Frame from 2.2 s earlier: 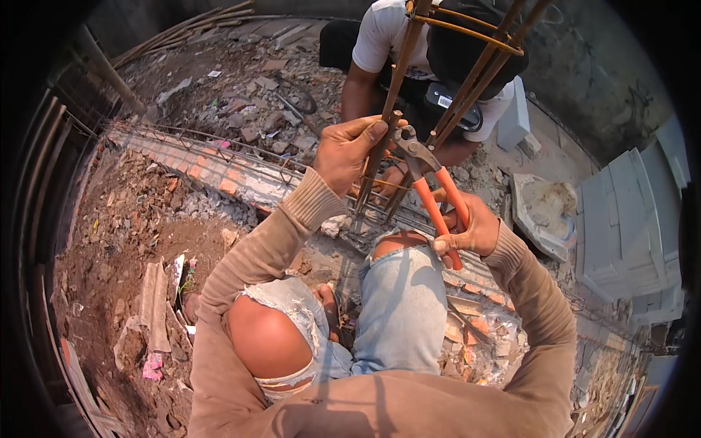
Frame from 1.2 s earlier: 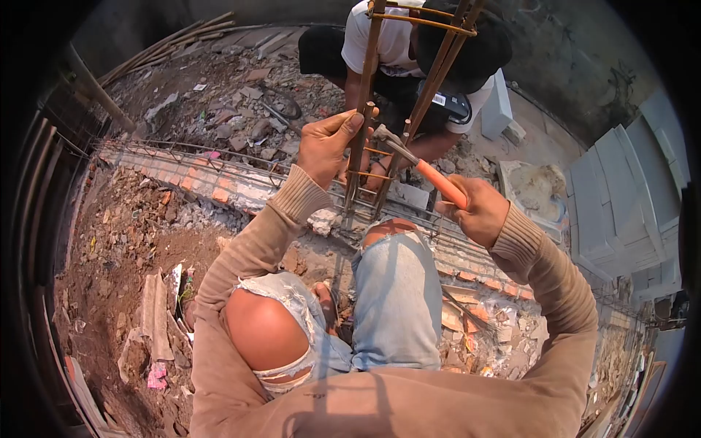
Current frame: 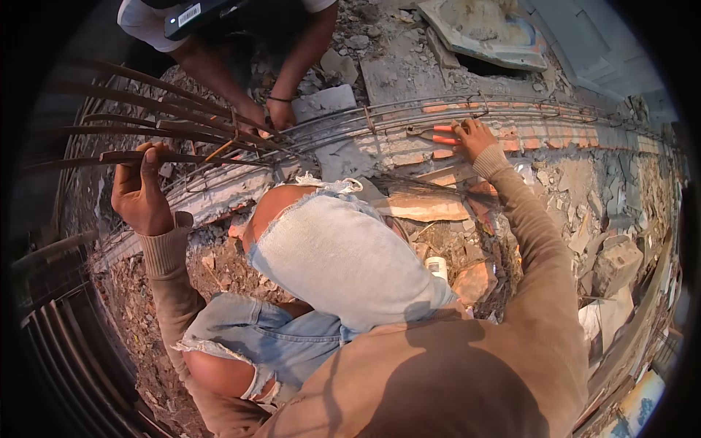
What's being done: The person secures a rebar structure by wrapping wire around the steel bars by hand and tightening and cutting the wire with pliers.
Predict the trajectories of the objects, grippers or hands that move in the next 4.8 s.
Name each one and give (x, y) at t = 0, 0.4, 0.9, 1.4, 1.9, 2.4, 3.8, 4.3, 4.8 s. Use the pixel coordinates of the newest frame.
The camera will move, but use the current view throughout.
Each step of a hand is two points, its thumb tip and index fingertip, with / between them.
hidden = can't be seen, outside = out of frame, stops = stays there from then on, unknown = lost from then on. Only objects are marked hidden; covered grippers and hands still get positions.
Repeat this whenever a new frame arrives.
piece of thin tie wire: hidden hidden (403, 169) (328, 83) hidden (41, 259) hidden (301, 27) (302, 29)
left hand: (148, 150)/(148, 143) (152, 153)/(149, 146) (161, 149)/(158, 153) (145, 165)/(142, 168) (92, 264)/(88, 231) unknown
right hand: (460, 143)/(454, 121) (428, 186)/(419, 177) (419, 182)/(411, 173) (323, 123)/(322, 118) (57, 146)/(85, 95) (87, 276)/(57, 268) (262, 56)/(253, 48) (316, 70)/(303, 63) (320, 77)/(310, 68)

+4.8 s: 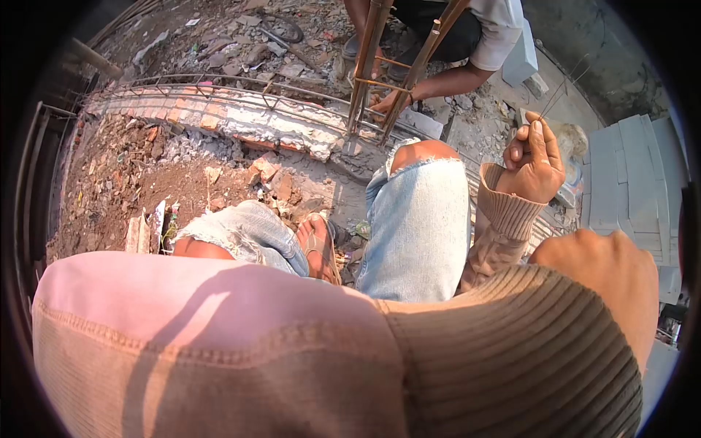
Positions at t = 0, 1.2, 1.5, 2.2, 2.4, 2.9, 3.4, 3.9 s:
piece of thin tie wire: (551, 101) (387, 125) (369, 105) (361, 108) (360, 104) (360, 103) (363, 100) (364, 98)
left hand: (446, 326)/(433, 302) (337, 100)/(354, 84) (342, 102)/(351, 92) (351, 92)/(356, 104) (350, 83)/(354, 100) (362, 96)/(362, 110) (355, 96)/(355, 87) (360, 99)/(366, 89)
right hand: (537, 125)/(530, 114) (397, 144)/(391, 132) (383, 127)/(378, 110) (372, 111)/(367, 107) (374, 110)/(371, 100) (364, 119)/(366, 110) (377, 109)/(368, 112) (372, 104)/(376, 103)

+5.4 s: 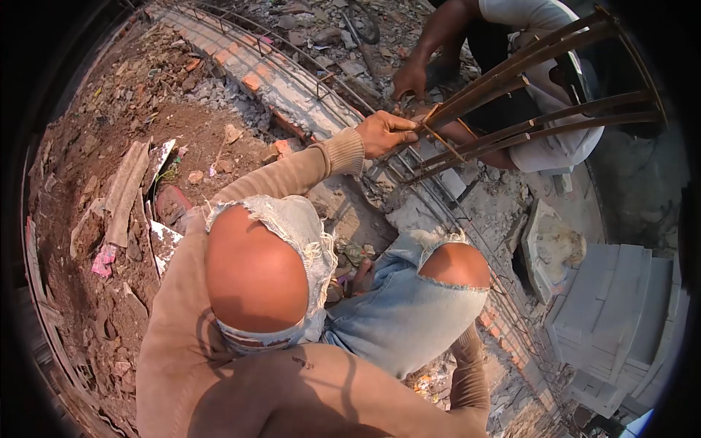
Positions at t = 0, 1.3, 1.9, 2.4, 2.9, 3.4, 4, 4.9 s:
orange-handled pliers: hidden (433, 188) (433, 188) (427, 190) (432, 187) (421, 185) (415, 181) (417, 189)
piece of thin tie wire: (421, 132) (421, 140) (420, 139) (418, 139) (416, 142) stops
left hand: (415, 137)/(423, 131) (414, 138)/(420, 131) (413, 138)/(419, 131) (415, 137)/(420, 133) (410, 135)/(409, 134) (412, 134)/(410, 133) stops
right hand: (465, 276)/(475, 269) (440, 229)/(434, 223) (441, 226)/(436, 222) (417, 235)/(410, 196) (423, 219)/(434, 197) (403, 195)/(402, 194) (399, 192)/(397, 186) (407, 227)/(400, 209)

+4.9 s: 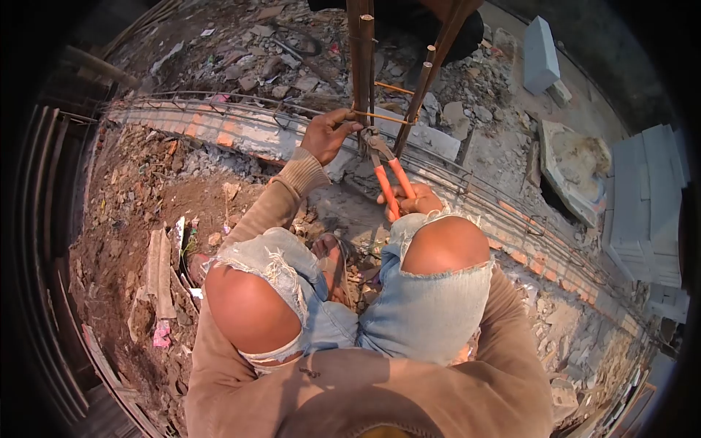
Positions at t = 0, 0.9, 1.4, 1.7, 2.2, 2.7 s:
orange-handled pliers: (388, 171) (402, 165) (396, 166) (395, 167) (412, 173) (410, 171)
left hand: (359, 125)/(362, 118) (358, 126)/(364, 117) (360, 126)/(364, 114) (365, 149)/(355, 126) (394, 169)/(386, 157) (386, 166)/(384, 155)
right hand: (401, 208)/(389, 194) (404, 187)/(411, 175) (401, 187)/(396, 181) (398, 185)/(392, 189) (397, 186)/(398, 191) (394, 183)/(400, 189)

